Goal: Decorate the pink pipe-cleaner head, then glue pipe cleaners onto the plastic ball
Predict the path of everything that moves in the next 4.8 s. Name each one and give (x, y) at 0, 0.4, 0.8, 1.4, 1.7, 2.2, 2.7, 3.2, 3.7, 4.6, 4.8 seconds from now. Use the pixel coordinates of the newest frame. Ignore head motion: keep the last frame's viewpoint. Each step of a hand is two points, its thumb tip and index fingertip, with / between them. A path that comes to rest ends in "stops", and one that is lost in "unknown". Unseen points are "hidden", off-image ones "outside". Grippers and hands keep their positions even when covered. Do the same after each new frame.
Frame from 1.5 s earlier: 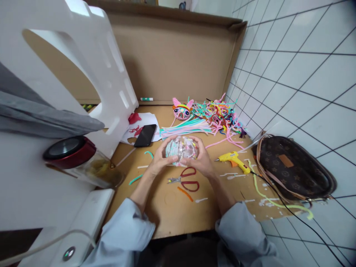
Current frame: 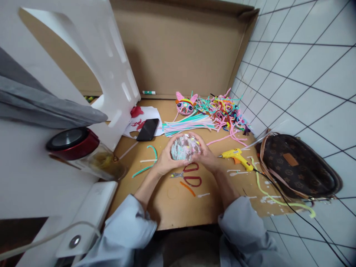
clear faceted plastic ball: (185, 148) (186, 149) (187, 150) (188, 150) (187, 150) (184, 149) (187, 151) (187, 152) (186, 153) (187, 156) (188, 159)
left hand: (190, 163)/(184, 136) (191, 164)/(184, 137) (194, 166)/(185, 135) (193, 166)/(185, 135) (193, 165)/(185, 136) (188, 157)/(181, 136) (196, 162)/(186, 138) (195, 161)/(186, 140) (192, 158)/(186, 141) (182, 145)/(183, 143) (181, 146)/(181, 146)
right hand: (190, 158)/(187, 133) (189, 157)/(188, 133) (190, 161)/(188, 133) (192, 161)/(188, 135) (190, 160)/(187, 134) (190, 153)/(188, 133) (195, 142)/(192, 139) (195, 143)/(192, 140) (195, 146)/(192, 141) (194, 146)/(188, 142) (193, 148)/(187, 144)

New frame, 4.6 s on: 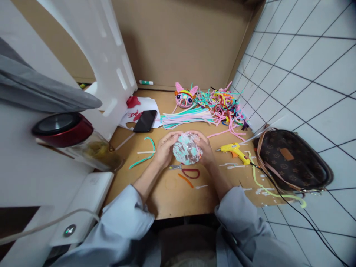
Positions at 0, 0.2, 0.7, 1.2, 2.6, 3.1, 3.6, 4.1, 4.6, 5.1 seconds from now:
clear faceted plastic ball: (187, 148) (187, 151) (183, 147) (179, 140) (162, 128) (172, 133) (174, 135) (175, 135) (184, 141) (186, 137)
red-handled scissors: (187, 170) (187, 170) (187, 170) (187, 170) (184, 166) (226, 174) (237, 180) stops
yellow hot glue gun: (235, 151) (235, 151) (235, 151) (235, 151) (235, 151) (235, 151) (235, 150) (241, 146) stops
left hand: (181, 136)/(182, 135) (181, 138)/(180, 138) (175, 137)/(172, 137) (171, 135)/(167, 133) (159, 127)/(155, 123) (169, 132)/(166, 127) (170, 133)/(167, 128) (170, 133)/(166, 131) (173, 133)/(171, 132) (182, 144)/(177, 123)
right hand: (194, 138)/(188, 134) (193, 140)/(186, 136) (195, 139)/(187, 129) (172, 156)/(185, 127) (182, 166)/(181, 163) (224, 177)/(224, 175) (242, 156)/(240, 153) (222, 138)/(217, 134) (187, 155)/(186, 128) (189, 154)/(192, 123)

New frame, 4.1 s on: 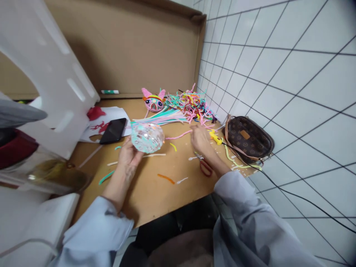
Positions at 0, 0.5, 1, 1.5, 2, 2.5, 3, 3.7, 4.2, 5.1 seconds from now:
clear faceted plastic ball: (147, 137) (156, 141) (157, 136) (157, 139) (159, 139) (160, 140) (161, 141) (150, 135) (154, 138) (153, 138)
left hand: (141, 136)/(137, 135) (142, 134)/(142, 135) (153, 143)/(147, 125) (167, 148)/(154, 129) (158, 145)/(154, 131) (162, 144)/(152, 131) (168, 157)/(156, 127) (163, 146)/(143, 124) (160, 146)/(151, 128) (156, 147)/(150, 129)
right hand: (193, 132)/(189, 129) (160, 152)/(157, 128) (162, 151)/(162, 122) (162, 147)/(159, 127) (163, 149)/(163, 126) (168, 148)/(161, 126) (169, 151)/(160, 130) (165, 137)/(164, 128) (160, 140)/(161, 135) (163, 137)/(162, 141)

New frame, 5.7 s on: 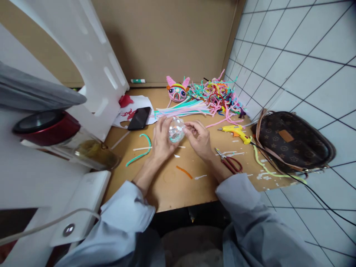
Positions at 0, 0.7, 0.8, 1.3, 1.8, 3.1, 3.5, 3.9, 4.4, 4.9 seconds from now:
left hand: (178, 137)/(173, 119) (176, 137)/(179, 121) (176, 138)/(179, 122) (179, 139)/(175, 120) (179, 141)/(175, 121) (183, 141)/(168, 114) (182, 135)/(160, 113) (172, 130)/(168, 118) (172, 133)/(170, 114) (157, 118)/(172, 118)
right hand: (186, 129)/(184, 128) (184, 132)/(181, 134) (184, 132)/(182, 134) (190, 126)/(188, 132) (184, 131)/(183, 134) (199, 124)/(200, 120) (182, 131)/(188, 123) unknown

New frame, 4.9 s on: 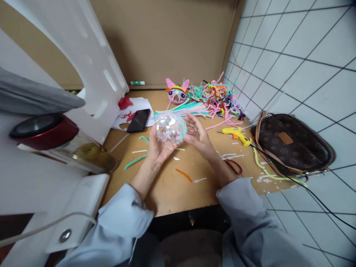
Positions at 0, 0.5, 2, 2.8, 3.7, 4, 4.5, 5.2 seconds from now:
clear faceted plastic ball: (171, 129) (166, 128) (178, 128) (174, 131) (184, 126) (176, 127) (175, 132) (179, 134)
left hand: (156, 121)/(171, 120) (153, 122)/(172, 122) (158, 124)/(177, 120) (169, 134)/(173, 122) (175, 131)/(167, 123) (182, 138)/(166, 119) (184, 140)/(171, 120) (185, 144)/(179, 125)
right hand: (184, 137)/(185, 114) (177, 144)/(173, 127) (175, 143)/(187, 116) (175, 148)/(182, 115) (177, 139)/(193, 114) (177, 142)/(185, 120) (187, 133)/(183, 132) (190, 131)/(187, 135)

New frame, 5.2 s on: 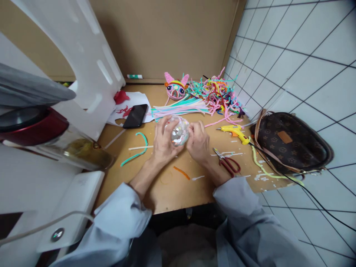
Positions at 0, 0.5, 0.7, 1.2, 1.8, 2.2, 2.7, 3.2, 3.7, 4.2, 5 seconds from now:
clear faceted plastic ball: (178, 131) (174, 129) (176, 129) (175, 130) (184, 140) (186, 142) (184, 138) (175, 127) (183, 130) (180, 136) (179, 137)
left hand: (184, 141)/(178, 122) (182, 139)/(170, 118) (184, 140)/(171, 118) (184, 140)/(170, 118) (189, 153)/(184, 125) (190, 156)/(185, 127) (191, 150)/(182, 125) (186, 138)/(166, 114) (180, 132)/(174, 117) (181, 135)/(175, 117) (180, 137)/(176, 120)
right hand: (189, 128)/(186, 132) (192, 125)/(192, 134) (188, 126)/(197, 107) (186, 130)/(183, 113) (192, 126)/(190, 127) (194, 129)/(192, 131) (193, 123)/(191, 121) (183, 128)/(186, 121) (189, 123)/(187, 120) (187, 125)/(181, 126) (189, 123)/(178, 125)

